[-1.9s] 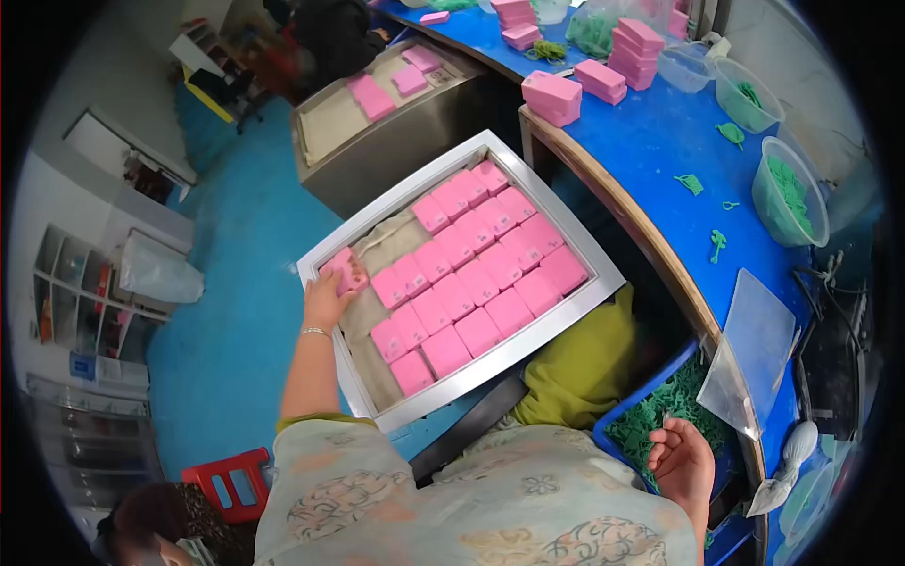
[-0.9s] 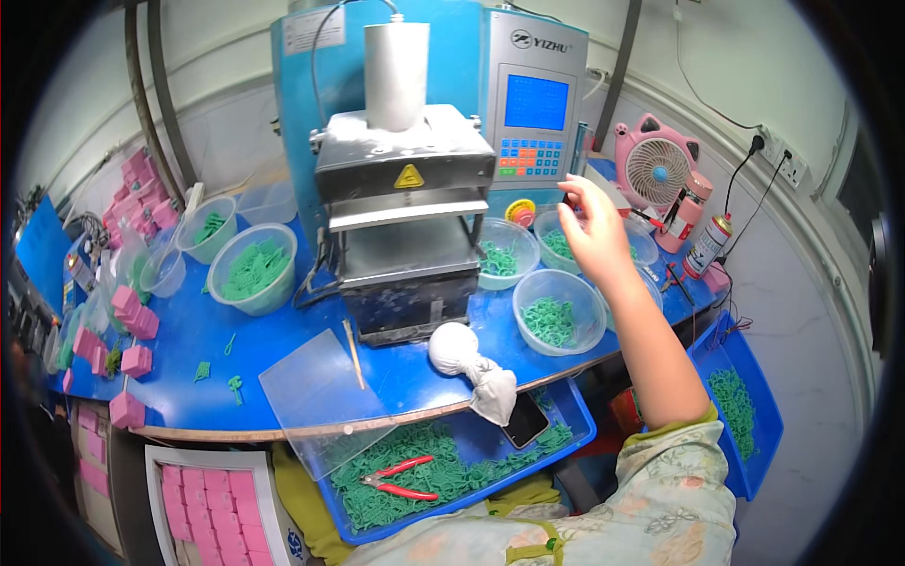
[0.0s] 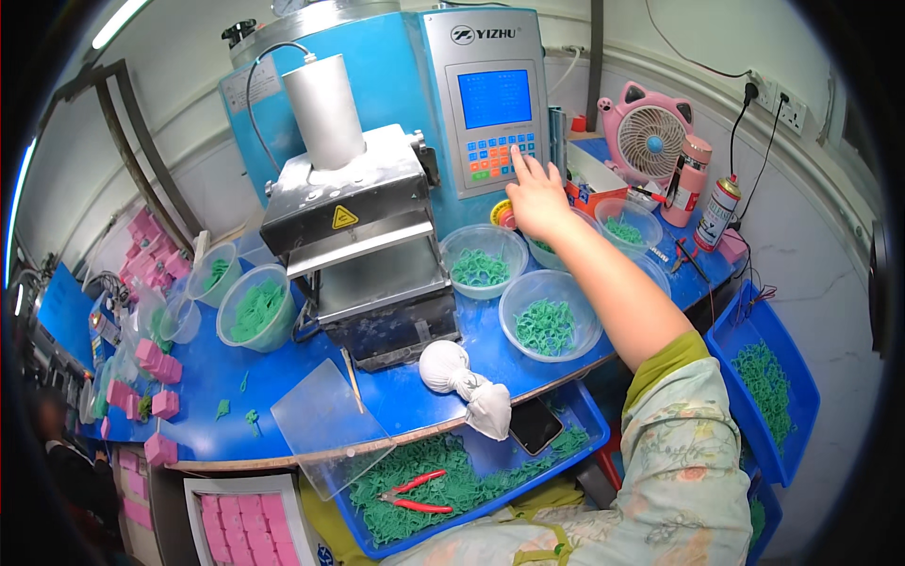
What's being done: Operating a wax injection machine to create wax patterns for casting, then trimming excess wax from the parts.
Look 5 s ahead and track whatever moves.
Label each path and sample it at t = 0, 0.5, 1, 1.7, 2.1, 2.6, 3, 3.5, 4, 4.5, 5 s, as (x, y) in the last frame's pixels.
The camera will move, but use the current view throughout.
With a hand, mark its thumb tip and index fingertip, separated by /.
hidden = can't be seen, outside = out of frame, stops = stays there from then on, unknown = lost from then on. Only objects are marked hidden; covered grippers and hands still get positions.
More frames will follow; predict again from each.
left hand: outside (244, 552)/(226, 555) (272, 532)/(252, 533) unknown
right hand: (519, 199)/(520, 193) (515, 215)/(511, 198) (539, 191)/(526, 187) (524, 216)/(516, 205) (524, 217)/(517, 206) (525, 211)/(519, 203) (499, 247)/(493, 236) (448, 407)/(443, 391) (451, 404)/(448, 392) (452, 404)/(449, 392) (458, 402)/(454, 389)

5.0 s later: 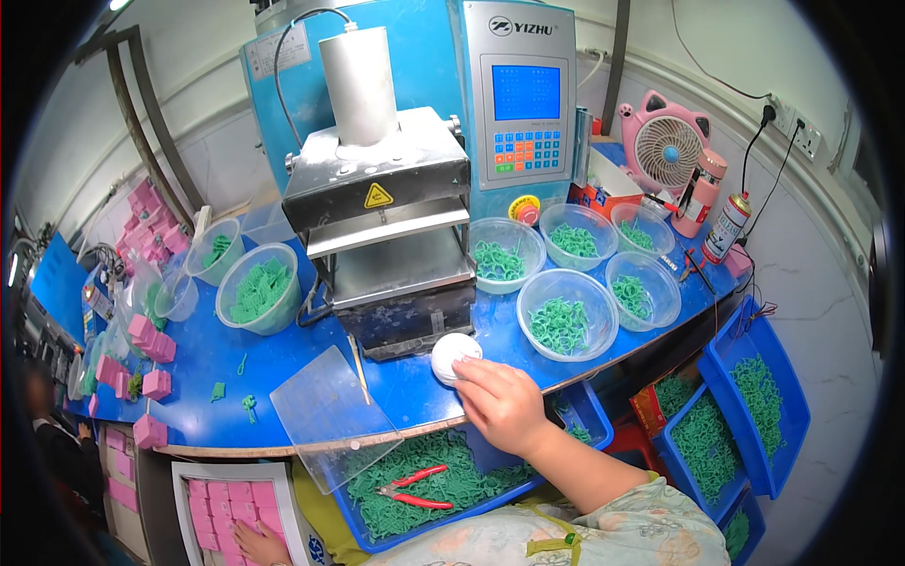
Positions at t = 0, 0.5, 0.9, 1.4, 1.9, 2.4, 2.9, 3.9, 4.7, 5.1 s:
left hand: (258, 525)/(238, 524) (261, 522)/(240, 520) (259, 521)/(238, 519) (258, 523)/(237, 522) (259, 522)/(238, 520) (260, 522)/(239, 521) (260, 522)/(238, 521) (261, 521)/(239, 519) (259, 523)/(242, 521) (273, 536)/(249, 530)
right hand: (468, 397)/(466, 383) (499, 374)/(497, 352) (544, 204)/(543, 177) (543, 188)/(539, 181) (546, 201)/(542, 196) (537, 212)/(535, 204) (528, 215)/(525, 208) (554, 166)/(549, 165) outside (450, 517)/(412, 509)

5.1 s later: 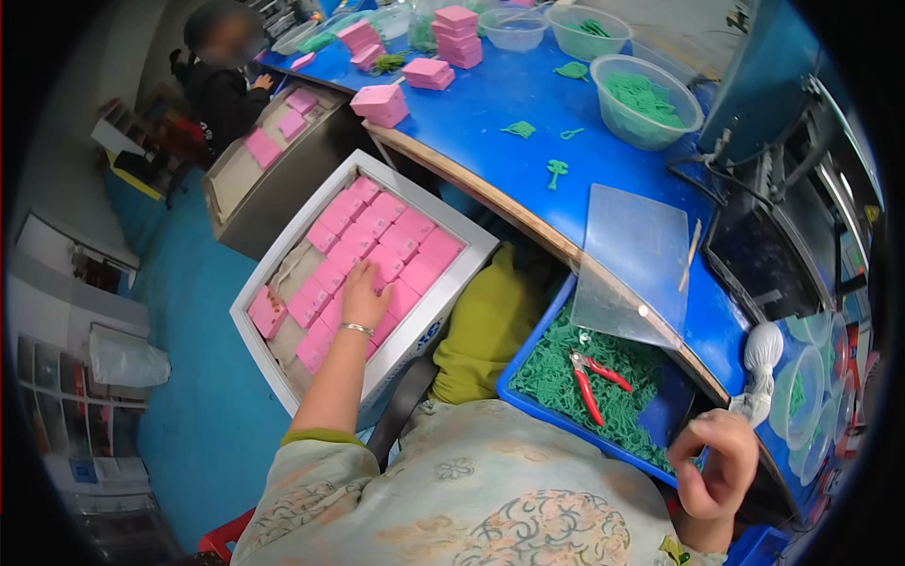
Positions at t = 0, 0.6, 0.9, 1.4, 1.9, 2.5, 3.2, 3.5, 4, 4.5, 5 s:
pink rubber mold: (441, 249) (441, 249) (441, 249) (441, 249) (440, 244) (653, 353) (720, 390) (715, 385) (706, 376) (728, 335) (738, 336)
green wax lattice pattern: hidden hidden hidden hidden hidden hidden (697, 385) (689, 377) (665, 356) (656, 318) (648, 349)
left hand: (390, 285)/(372, 261) (416, 252)/(393, 225) (412, 248)/(402, 233) (416, 242)/(415, 232) (442, 251)/(424, 233) (609, 371)/(641, 312) (670, 414)/(695, 305) (676, 395)/(708, 319) (631, 354)/(648, 334) (640, 353)/(653, 334) (654, 377)/(664, 364)
right hand: (678, 461)/(693, 435) (653, 393)/(647, 366) (647, 391)/(640, 364) (640, 399)/(635, 373) (642, 406)/(641, 387) (630, 421)/(653, 367) (731, 393)/(695, 349) (716, 390)/(693, 354) (743, 374)/(709, 366) (711, 337)/(730, 355) (655, 390)/(642, 400)

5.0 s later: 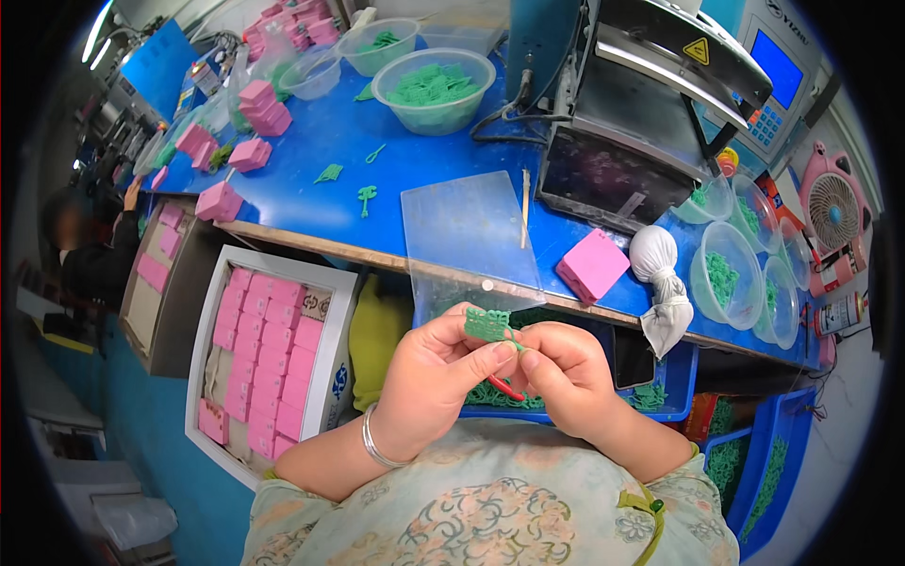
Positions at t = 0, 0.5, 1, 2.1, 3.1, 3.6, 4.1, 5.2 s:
pink rubber mold: (593, 266) (593, 266) (593, 266) (593, 266) (589, 267) (596, 270) (525, 270) (516, 322)
red-handled cutters: (503, 386) (492, 361) (494, 365) (513, 379) (542, 384) stops
white cloth powder pouch: (660, 283) (660, 283) (660, 283) (660, 283) (660, 283) (660, 283) (660, 283) (621, 259)
green wax lattice pattern: (488, 325) (412, 321) (424, 342) (470, 341) (454, 260) hidden hidden hidden
left hand: (503, 350)/(510, 332) (439, 331)/(436, 313) (447, 341)/(443, 327) (483, 379)/(487, 335) (458, 277)/(465, 242) (511, 243)/(507, 165) (466, 236)/(537, 247) (460, 237)/(547, 290)
right hand: (519, 359)/(512, 373) (499, 382)/(509, 373) (507, 381)/(486, 384) (512, 396)/(526, 382) (560, 311)/(589, 261) (595, 290)/(605, 260) (563, 377)/(551, 343) (651, 310)/(663, 283)

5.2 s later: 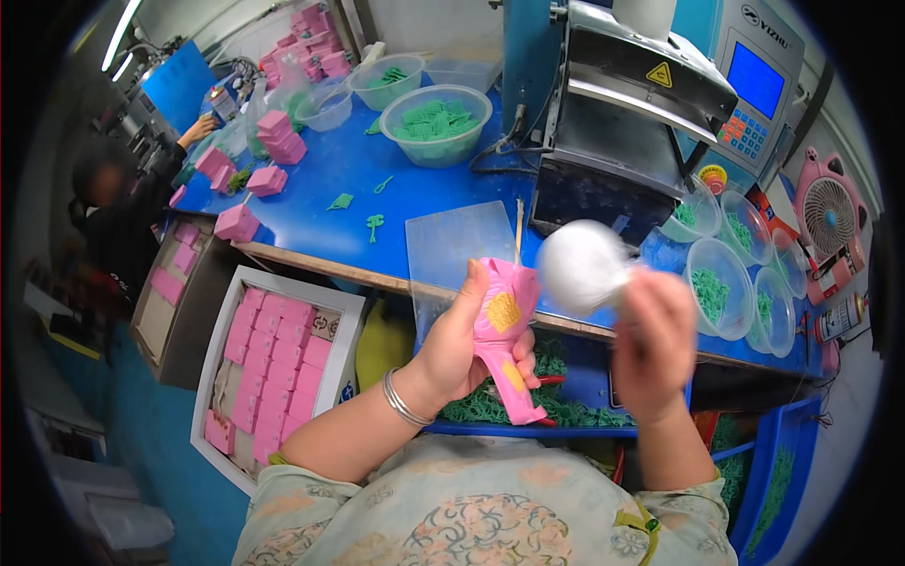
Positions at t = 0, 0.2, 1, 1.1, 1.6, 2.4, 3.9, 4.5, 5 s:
pink rubber mold: (505, 334) (476, 306) (523, 343) (522, 334) (565, 374) (475, 310) (630, 121) hidden hidden
white cloth powder pouch: (600, 275) (563, 335) (626, 288) stops
clear plastic plate: (460, 262) (460, 262) (460, 262) (460, 262) (460, 262) (482, 338) (610, 168) stops
left hand: (455, 258)/(536, 307) (451, 312)/(492, 286) (489, 316)/(522, 309) (513, 337)/(517, 304) (555, 420)/(572, 324) (481, 350)/(484, 294) (466, 311)/(455, 252) (460, 316)/(454, 255) unknown
right hand: (633, 322)/(638, 294) (607, 369)/(610, 341) (546, 360)/(554, 310) (546, 353)/(554, 320) (584, 298)/(543, 335) (498, 397)/(472, 362) (681, 201)/(647, 191) (673, 186)/(648, 224) (672, 194)/(645, 222)

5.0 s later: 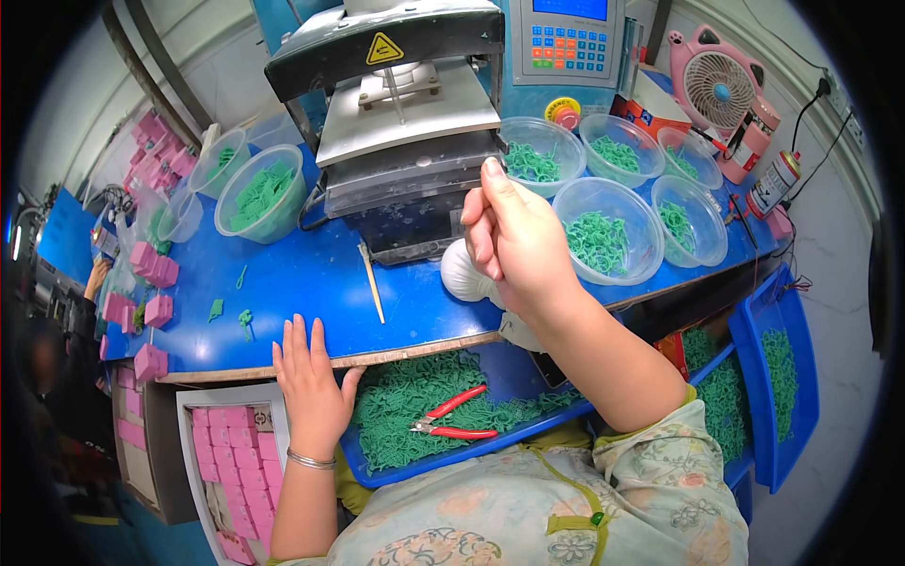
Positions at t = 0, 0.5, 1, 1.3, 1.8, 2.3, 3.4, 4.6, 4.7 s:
pink rubber mold: (267, 446) (267, 446) (267, 446) (267, 446) (261, 447) (350, 441) (361, 413) (377, 363) (380, 329)
green wax lattice pattern: hidden hidden hidden hidden hidden hidden (376, 402) (338, 428) (315, 395)
right hand: (490, 165)/(470, 213) (487, 167)/(475, 205) (453, 329)/(464, 341) (483, 290)/(484, 303) (462, 337)/(466, 340) (376, 443)/(377, 407) (394, 391)/(386, 385) (385, 374)/(411, 351) (392, 341)/(414, 324)

